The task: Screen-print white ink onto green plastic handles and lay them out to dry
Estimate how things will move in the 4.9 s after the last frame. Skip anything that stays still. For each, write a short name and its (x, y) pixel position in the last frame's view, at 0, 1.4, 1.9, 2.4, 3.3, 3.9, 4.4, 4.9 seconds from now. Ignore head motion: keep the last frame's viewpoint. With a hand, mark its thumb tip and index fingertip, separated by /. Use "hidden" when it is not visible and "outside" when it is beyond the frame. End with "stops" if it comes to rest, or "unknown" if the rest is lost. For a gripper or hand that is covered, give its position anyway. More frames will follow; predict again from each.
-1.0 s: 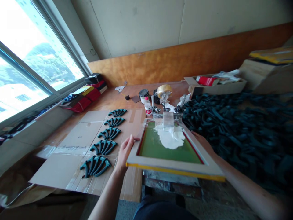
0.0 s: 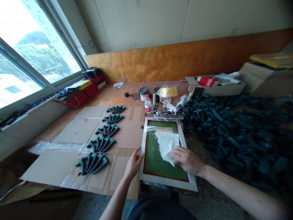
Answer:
screen printing frame with green mesh: (165, 152) (176, 106) (176, 106) (169, 151) (165, 151) (172, 132) (165, 107) (165, 107)
small squeegee: (171, 156) hidden hidden (169, 123) (172, 157) (172, 113) stops
green plastic handle: hidden hidden (178, 147) hidden hidden (169, 150) (158, 155) (116, 168)
right hand: (175, 154)/(171, 156) (231, 140)/(229, 139) (190, 150)/(179, 142) unknown

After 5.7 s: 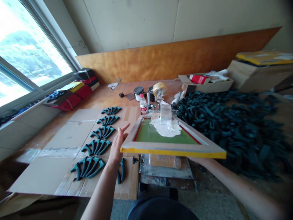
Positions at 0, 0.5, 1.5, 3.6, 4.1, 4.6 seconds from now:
screen printing frame with green mesh: (166, 134) (163, 149) (162, 149) (165, 105) (167, 130) (162, 149)
small squeegee: (166, 112) (166, 124) (166, 146) hidden (164, 111) (164, 137)
green plastic handle: hidden hidden hidden (187, 137) (167, 147) (167, 147)
left hand: (119, 127)/(129, 125) (139, 148)/(139, 141) (139, 151)/(138, 145) (119, 150)/(120, 157) (126, 123)/(136, 125) (139, 151)/(137, 146)

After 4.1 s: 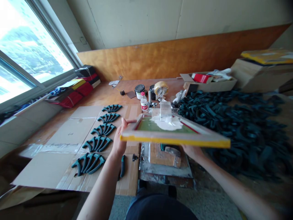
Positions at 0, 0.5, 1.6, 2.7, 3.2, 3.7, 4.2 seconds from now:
screen printing frame with green mesh: (168, 129) (162, 147) (170, 123) (177, 101) (177, 101) (166, 144) (162, 148)
small squeegee: (165, 109) (164, 136) (166, 107) (166, 107) (166, 107) (166, 107) (166, 146)
green plastic handle: (168, 147) (168, 147) (168, 147) (102, 178) (102, 177) stops
left hand: (127, 121)/(136, 123) (139, 149)/(137, 144) (126, 114)/(135, 115) (107, 176)/(108, 182) (122, 129)/(125, 128) (132, 136)/(137, 135) (139, 151)/(137, 144)

